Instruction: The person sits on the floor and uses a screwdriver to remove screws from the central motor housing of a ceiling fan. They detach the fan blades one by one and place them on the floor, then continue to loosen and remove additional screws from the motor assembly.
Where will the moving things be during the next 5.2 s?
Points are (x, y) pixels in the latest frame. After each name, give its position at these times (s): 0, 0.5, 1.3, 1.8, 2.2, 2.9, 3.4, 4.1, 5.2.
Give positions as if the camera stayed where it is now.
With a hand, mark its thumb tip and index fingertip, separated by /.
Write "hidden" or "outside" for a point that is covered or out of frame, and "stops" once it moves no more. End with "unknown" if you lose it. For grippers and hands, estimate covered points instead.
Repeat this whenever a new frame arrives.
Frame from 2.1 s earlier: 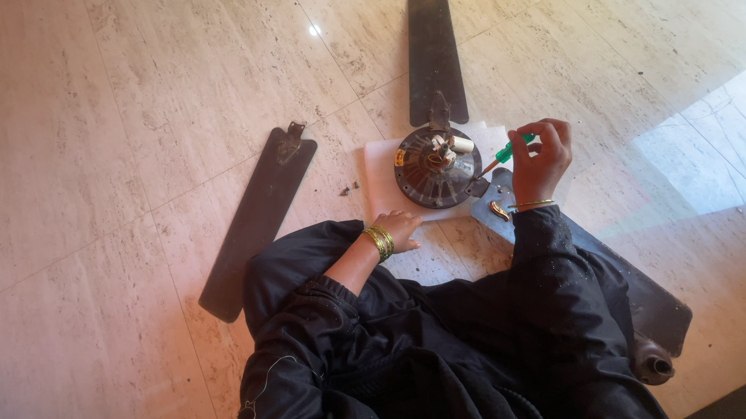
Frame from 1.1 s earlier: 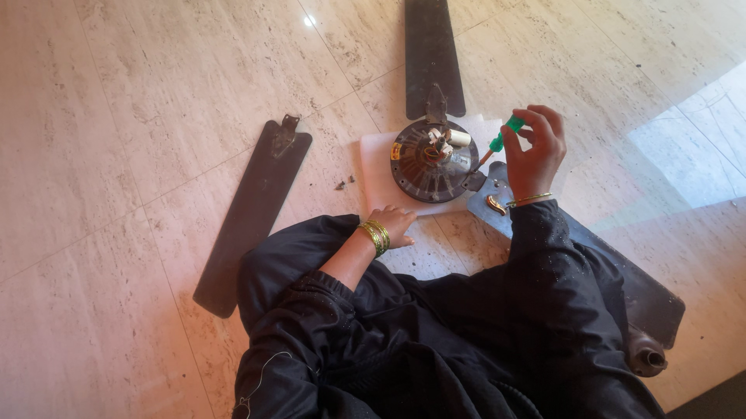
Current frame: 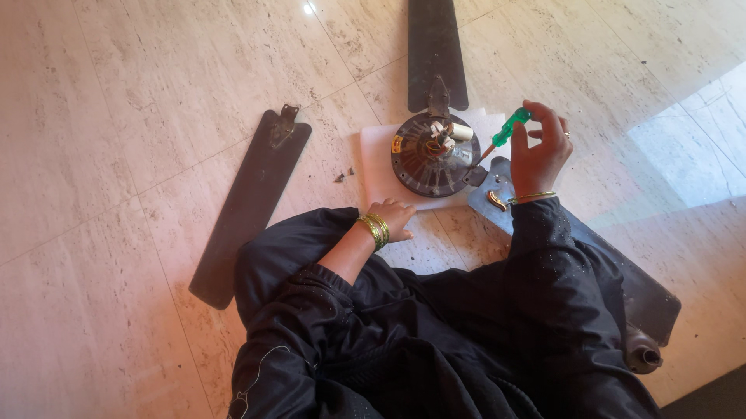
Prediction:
green-handled screwdriver: (500, 139) (498, 141) (497, 140) (492, 146) (493, 141) (496, 140) (501, 141) (497, 143) (440, 174)
small metal screw: (472, 168) (472, 168) (472, 168) (472, 168) (472, 168) (472, 168) (472, 168) (472, 168) (405, 179)
left hand: (411, 237)/(409, 214) (410, 238)/(409, 215) (411, 238)/(409, 216) (411, 238)/(408, 217) (411, 239)/(408, 218) (411, 239)/(408, 218) (411, 240)/(409, 218) (414, 234)/(411, 213) (411, 185)/(398, 183)
right hand: (520, 123)/(525, 105) (512, 125)/(527, 107) (511, 126)/(526, 102) (496, 127)/(506, 124) (505, 126)/(506, 113) (510, 126)/(520, 111) (515, 125)/(526, 113) (515, 126)/(524, 116) (472, 168)/(492, 159)

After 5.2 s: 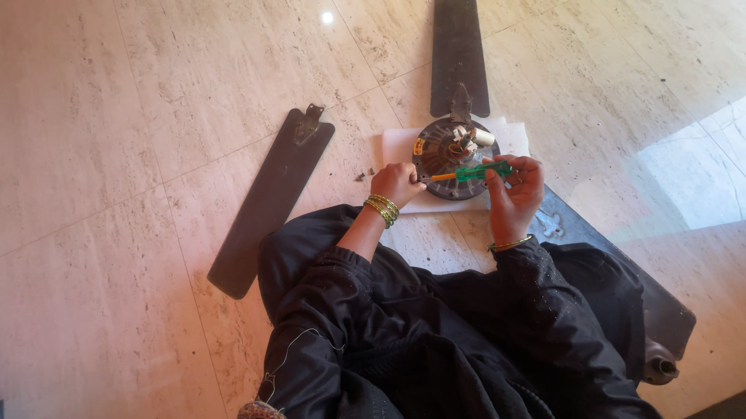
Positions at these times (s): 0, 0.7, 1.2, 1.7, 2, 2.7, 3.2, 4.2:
green-handled screwdriver: (465, 173) (429, 190) (435, 194) (431, 197) (425, 210) (417, 225) stops
left hand: (425, 187)/(412, 184) (378, 175)/(376, 174) (376, 195)/(373, 196) (359, 172)/(365, 167) (361, 170)/(362, 162) (332, 158)/(334, 153) (346, 161)/(347, 156) (434, 215)/(433, 200)
right hand: (489, 172)/(510, 163) (456, 193)/(473, 190) (465, 191)/(481, 191) (458, 197)/(471, 196) (446, 212)/(451, 209) (662, 304)/(659, 312) (656, 319)/(653, 328) (637, 331)/(620, 324)

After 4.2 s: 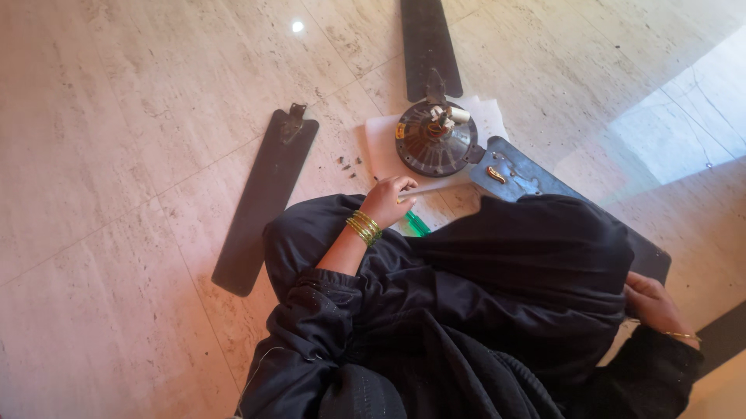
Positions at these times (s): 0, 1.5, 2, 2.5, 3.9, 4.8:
dark fan blade with gold ornament: (559, 193) (559, 193) (559, 193) (559, 193) (345, 97) (261, 195)
left hand: (415, 203)/(413, 188) (454, 272)/(462, 224) (471, 260)/(469, 251) (454, 243)/(454, 210) (291, 154)/(305, 151) (265, 207)/(274, 218)
right hand: (616, 288)/(600, 284) (574, 241)/(576, 233) (583, 241)/(581, 239) (593, 231)/(585, 235) (436, 178)/(421, 178) (416, 205)/(410, 207)

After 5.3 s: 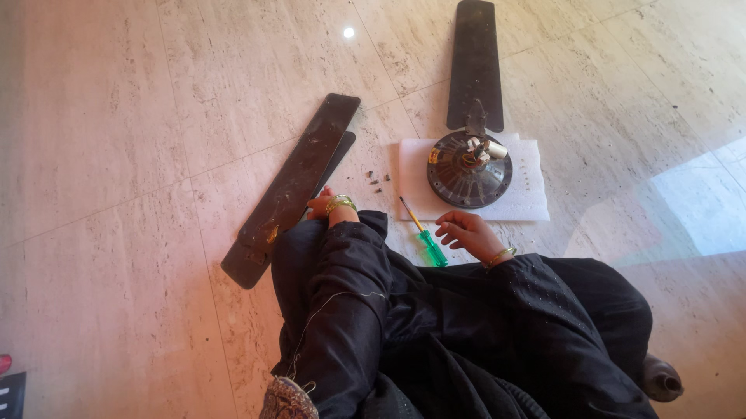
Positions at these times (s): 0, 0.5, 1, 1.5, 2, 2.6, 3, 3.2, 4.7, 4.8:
green-handled screwdriver: (423, 233) (423, 233) (423, 233) (423, 233) (423, 233) (423, 233) (428, 235) (424, 235) (590, 176) (605, 177)
round ceiling fan motor assembly: (469, 169) (469, 169) (483, 160) (479, 163) (480, 173) (479, 170) (478, 175) stops
left hand: (303, 199)/(310, 204) (356, 128)/(359, 121) (454, 172)/(445, 160) (458, 173)/(437, 172) (452, 165)/(433, 162) (444, 167)/(432, 162) (431, 164)/(423, 162) (431, 169)/(424, 167) (478, 208)/(478, 212) (475, 209)/(474, 210)
right hand: (444, 224)/(438, 224) (466, 213)/(468, 205) (502, 156)/(509, 135) (515, 149)/(535, 143) (489, 190)/(520, 177) (432, 223)/(468, 199) (430, 254)/(432, 234) (431, 261)/(435, 240) (639, 169)/(652, 157) (640, 170)/(654, 159)

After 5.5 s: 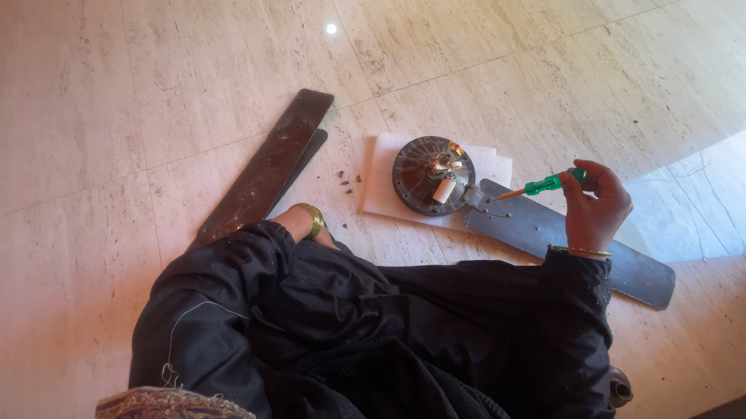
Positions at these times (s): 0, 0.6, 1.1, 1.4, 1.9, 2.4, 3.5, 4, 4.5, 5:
green-handled screwdriver: (535, 187) (535, 184) (517, 193) (513, 185) (515, 180) (512, 182) (510, 181) stops
left hand: (330, 253)/(311, 241) (271, 265)/(258, 268) (211, 191)/(214, 185) (381, 137)/(385, 130) (420, 219)/(414, 187) stops
right hand: (564, 174)/(576, 164) (560, 168)/(573, 158) (537, 183)/(549, 173) (534, 175)/(546, 166) (534, 170)/(547, 163) (534, 171)/(546, 165) (529, 170)/(543, 163) (526, 171)/(541, 162) (525, 171)/(538, 161) (525, 167)/(533, 158)

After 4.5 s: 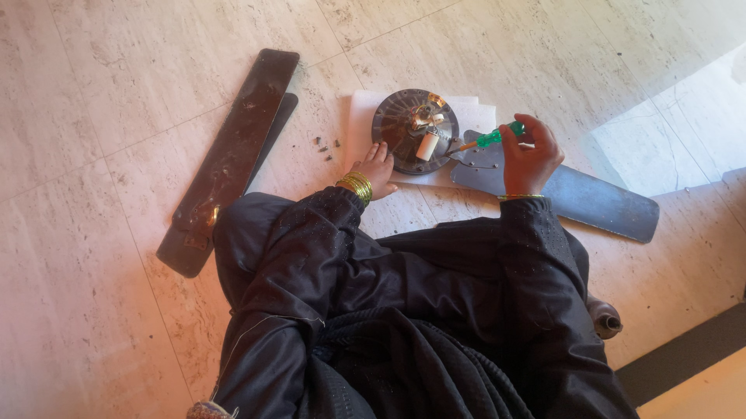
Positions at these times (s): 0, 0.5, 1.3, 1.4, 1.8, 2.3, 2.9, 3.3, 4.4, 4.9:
right hand: (503, 127)/(516, 116) (503, 123)/(511, 113) (480, 124)/(489, 113) (486, 124)/(495, 114) (486, 123)/(495, 115) (495, 120)/(501, 111) (493, 119)/(497, 111) (484, 123)/(498, 121) (493, 121)/(503, 119) (499, 121)/(503, 108)

